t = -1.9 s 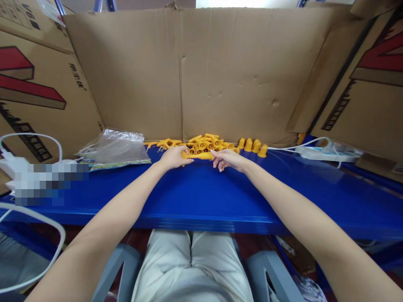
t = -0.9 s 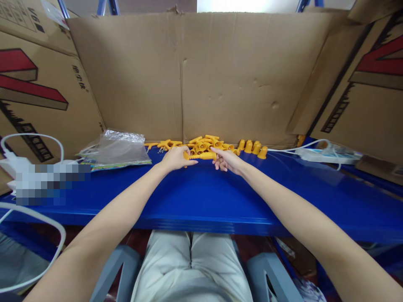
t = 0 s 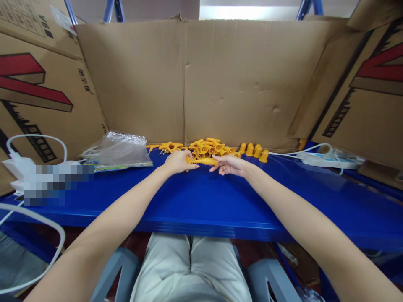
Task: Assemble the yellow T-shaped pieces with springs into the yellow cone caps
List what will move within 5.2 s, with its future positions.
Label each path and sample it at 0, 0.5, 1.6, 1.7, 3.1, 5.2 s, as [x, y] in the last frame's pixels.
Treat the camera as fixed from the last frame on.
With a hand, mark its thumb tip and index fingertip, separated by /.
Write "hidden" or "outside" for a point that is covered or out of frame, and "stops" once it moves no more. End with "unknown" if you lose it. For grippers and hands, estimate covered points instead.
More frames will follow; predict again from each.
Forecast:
yellow T-shaped piece with spring: [191, 160] [192, 160] [196, 140] [197, 140] hidden hidden
yellow cone cap: [209, 161] [210, 161] [201, 148] [200, 148] hidden hidden
yellow T-shaped piece with spring: hidden hidden hidden hidden [176, 147] [163, 158]
left hand: [198, 166]/[191, 160] [198, 166]/[190, 158] [194, 164]/[195, 158] [194, 164]/[195, 160] [180, 152]/[183, 150] [176, 150]/[177, 147]
right hand: [211, 156]/[209, 164] [211, 154]/[209, 164] [198, 146]/[199, 141] [195, 148]/[198, 142] [255, 159]/[256, 157] unknown

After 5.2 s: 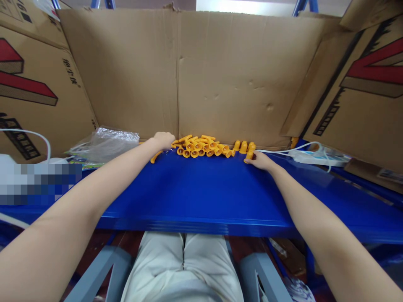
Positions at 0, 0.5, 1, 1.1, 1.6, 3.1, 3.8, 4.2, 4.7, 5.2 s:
yellow T-shaped piece with spring: [156, 155] [165, 158] [162, 158] [163, 155] [179, 136] [183, 159] [184, 161] [182, 159] stops
yellow cone cap: hidden hidden [250, 154] [250, 154] [244, 154] [201, 159] [200, 159] [199, 157] stops
left hand: [169, 147]/[171, 145] [171, 160]/[177, 161] [156, 163]/[161, 161] [157, 160]/[162, 156] [177, 144]/[180, 142] [183, 162]/[183, 160] [186, 165]/[184, 162] [184, 163]/[182, 160] [187, 162]/[182, 157] [187, 162]/[182, 157]

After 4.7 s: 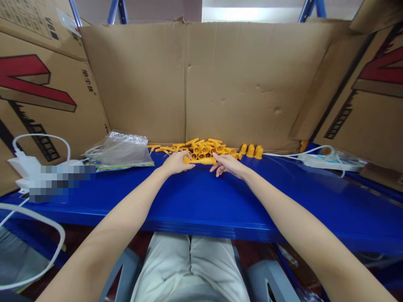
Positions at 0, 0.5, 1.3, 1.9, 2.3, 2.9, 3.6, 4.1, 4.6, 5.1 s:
yellow T-shaped piece with spring: [190, 160] [189, 159] [190, 158] [190, 157] [209, 128] [210, 133] [210, 138] stops
yellow cone cap: [208, 160] [208, 159] [208, 159] [208, 155] [219, 129] [212, 146] hidden hidden hidden hidden
left hand: [194, 165]/[190, 160] [195, 164]/[190, 160] [197, 164]/[191, 158] [198, 162]/[192, 150] [192, 160]/[192, 154] [181, 164]/[177, 158] [124, 151]/[104, 145] unknown
right hand: [212, 154]/[212, 161] [211, 154]/[213, 162] [212, 149]/[210, 162] [211, 153]/[212, 153] [215, 131]/[216, 124] [207, 154]/[203, 139] [246, 158]/[245, 144] [260, 150]/[262, 139] [247, 156]/[249, 149] [259, 153]/[261, 149]

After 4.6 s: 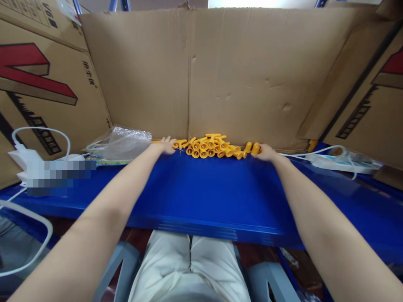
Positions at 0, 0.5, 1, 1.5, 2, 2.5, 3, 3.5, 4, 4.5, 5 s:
yellow T-shaped piece with spring: [169, 147] [170, 139] [170, 131] [181, 127] [181, 138] [181, 146] [186, 152] [187, 153] [188, 153] [189, 155] [188, 157]
yellow cone cap: [261, 151] [262, 151] [263, 154] [259, 157] [253, 157] [246, 157] [246, 145] [216, 152] [217, 154] [219, 152] [220, 156]
left hand: [175, 152]/[174, 139] [174, 148]/[176, 146] [174, 129]/[171, 130] [185, 131]/[185, 129] [183, 141]/[184, 142] [182, 150]/[183, 145] [187, 156]/[187, 152] [188, 157]/[188, 152] [188, 156]/[187, 151] [189, 158]/[188, 153] [188, 161]/[187, 155]
right hand: [251, 155]/[253, 147] [264, 152]/[266, 148] [261, 154]/[264, 150] [251, 162]/[256, 160] [249, 162]/[251, 161] [248, 160]/[249, 154] [240, 146]/[243, 140] [217, 156]/[216, 147] [218, 156]/[217, 148] [220, 156]/[220, 148] [222, 159]/[220, 152]

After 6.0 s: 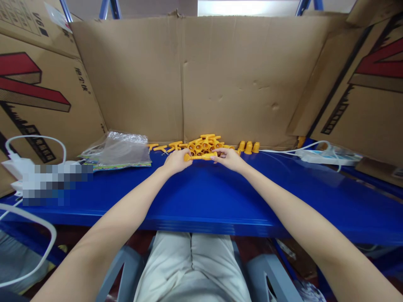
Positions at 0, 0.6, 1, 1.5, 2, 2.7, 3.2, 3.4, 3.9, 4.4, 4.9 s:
right hand: [209, 158]/[209, 152] [211, 153]/[211, 155] [210, 159]/[213, 158] [211, 147]/[216, 163] [210, 157]/[211, 152] [211, 156]/[210, 149] [211, 155]/[211, 153] [211, 151]/[214, 158] [209, 154]/[212, 159] [209, 155]/[209, 155] [209, 151]/[212, 160]

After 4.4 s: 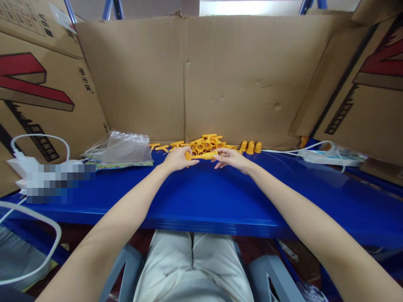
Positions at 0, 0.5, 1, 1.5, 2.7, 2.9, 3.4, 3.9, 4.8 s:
yellow T-shaped piece with spring: [191, 156] [191, 156] [192, 156] [193, 157] [208, 135] stops
yellow cone cap: [210, 155] [211, 156] [211, 155] [212, 155] [203, 141] stops
yellow cone cap: [258, 148] [258, 148] [258, 148] [258, 148] [258, 148] [258, 148] [258, 148] [249, 147] [254, 152]
left hand: [198, 161]/[191, 156] [198, 161]/[191, 156] [199, 162]/[192, 156] [200, 162]/[193, 156] [196, 161]/[197, 163] [196, 161]/[196, 164] [196, 161]/[197, 164] [196, 162]/[197, 165] [180, 145]/[180, 141]
right hand: [211, 155]/[211, 154] [211, 151]/[214, 160] [211, 149]/[215, 159] [215, 149]/[214, 156] [199, 143]/[203, 139] [196, 143]/[201, 140] [238, 139]/[239, 137] [245, 151]/[247, 146] [248, 158]/[251, 156]

